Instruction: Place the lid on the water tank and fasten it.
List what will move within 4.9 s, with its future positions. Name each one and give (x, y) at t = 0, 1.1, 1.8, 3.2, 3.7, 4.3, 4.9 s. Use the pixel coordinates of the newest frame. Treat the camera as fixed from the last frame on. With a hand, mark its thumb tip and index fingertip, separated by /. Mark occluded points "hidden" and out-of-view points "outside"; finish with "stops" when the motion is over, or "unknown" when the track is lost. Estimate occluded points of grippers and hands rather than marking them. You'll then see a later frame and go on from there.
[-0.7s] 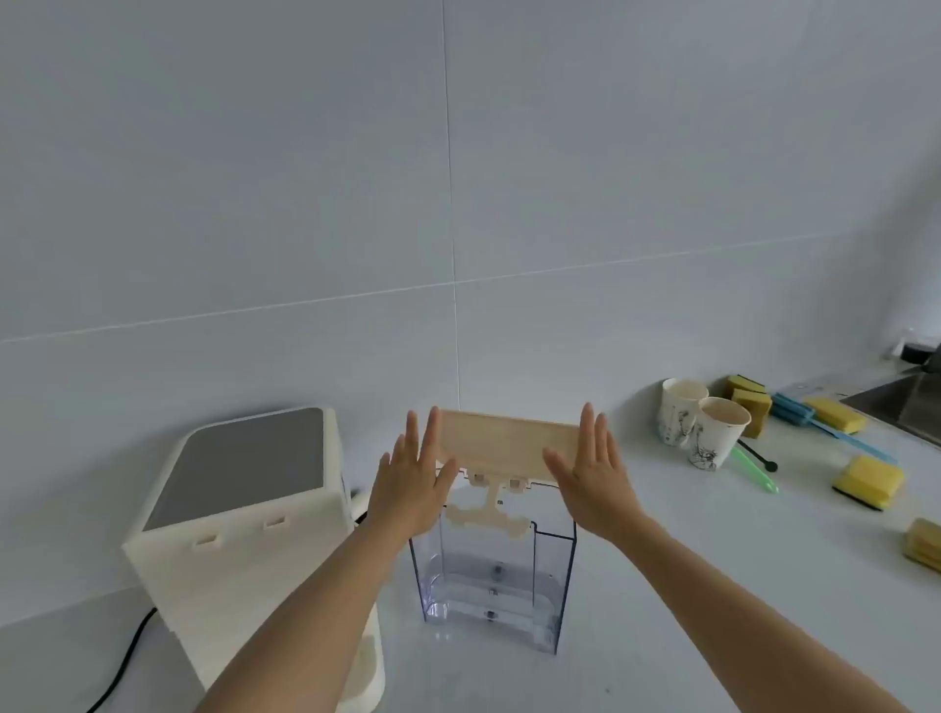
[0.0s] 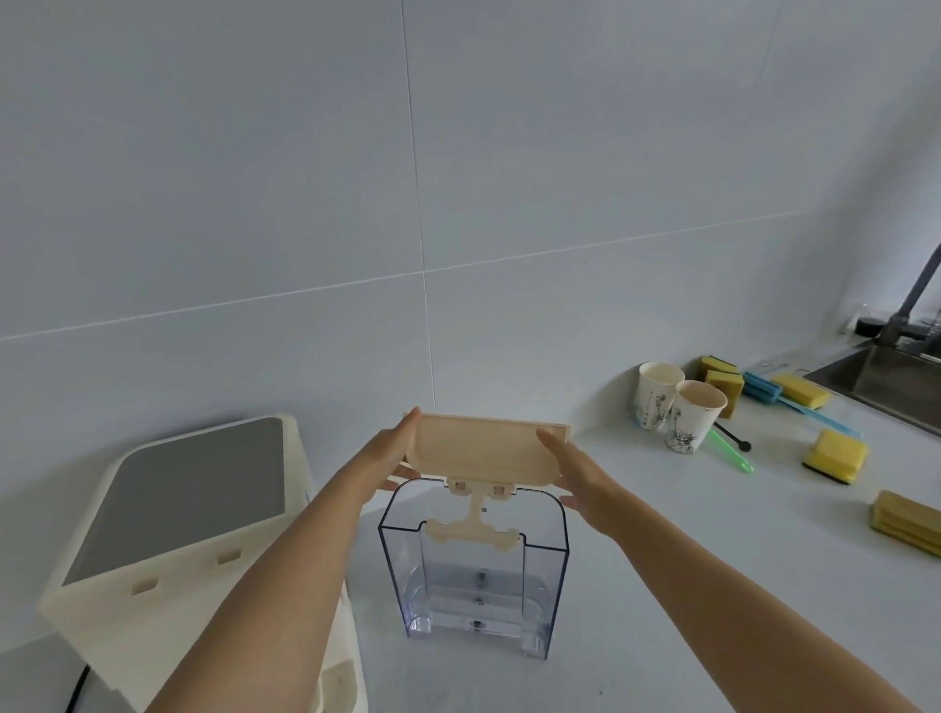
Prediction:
clear plastic water tank: (476, 570) (476, 570) (476, 570) (433, 661) (433, 658) (436, 656) (469, 609)
cream water tank lid: (488, 448) (475, 503) (480, 509) (426, 548) (431, 538) (443, 538) (464, 534)
left hand: (418, 408)/(428, 443) (391, 489)/(399, 495) (387, 506)/(369, 523) (421, 487)/(424, 480) (467, 556)/(406, 522) (470, 596)/(420, 537) (430, 587)/(414, 517)
right hand: (538, 429)/(533, 439) (539, 515)/(552, 474) (553, 481)/(570, 450) (416, 583)/(447, 577) (413, 482)/(411, 461) (415, 490)/(417, 476) (498, 501)/(514, 493)

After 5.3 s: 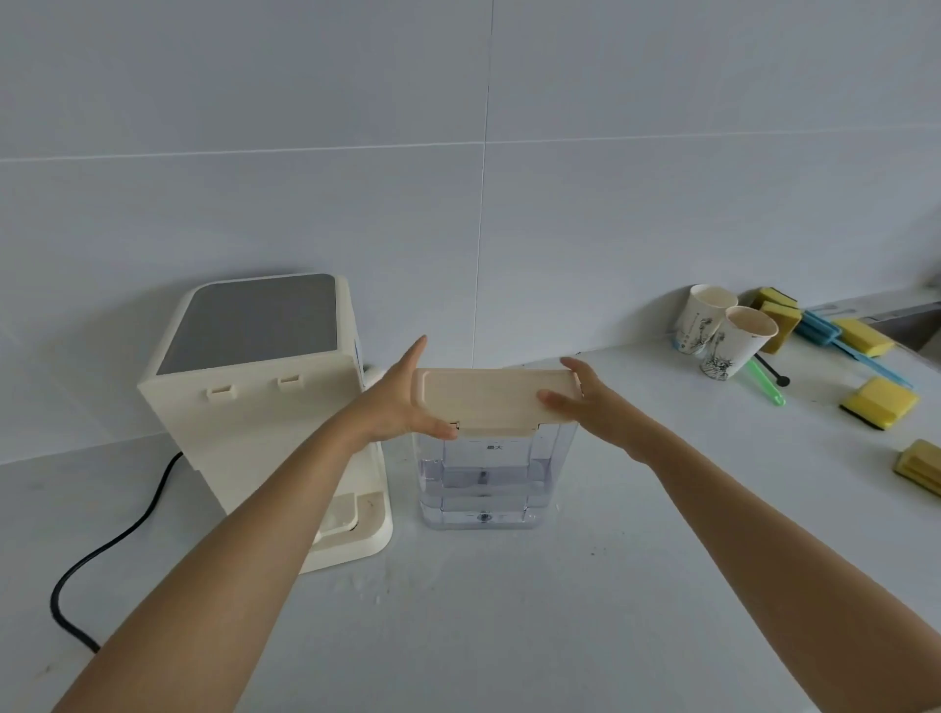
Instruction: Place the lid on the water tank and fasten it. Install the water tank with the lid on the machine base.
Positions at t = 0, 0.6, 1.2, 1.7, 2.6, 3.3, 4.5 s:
clear plastic water tank: (490, 470) (488, 469) (448, 454) (350, 452) (273, 458) (280, 479) (283, 482)
cream water tank lid: (494, 397) (494, 395) (450, 375) (333, 349) (252, 358) (263, 390) (261, 391)
left hand: (461, 435)/(428, 338) (472, 461)/(433, 399) (423, 452)/(388, 395) (311, 458)/(275, 401) (223, 459)/(204, 403) (217, 484)/(209, 422) (230, 479)/(174, 412)
right hand: (536, 390)/(556, 359) (522, 483)/(547, 423) (490, 473)/(501, 416) (400, 463)/(405, 407) (311, 466)/(315, 399) (317, 484)/(332, 416) (314, 487)/(341, 425)

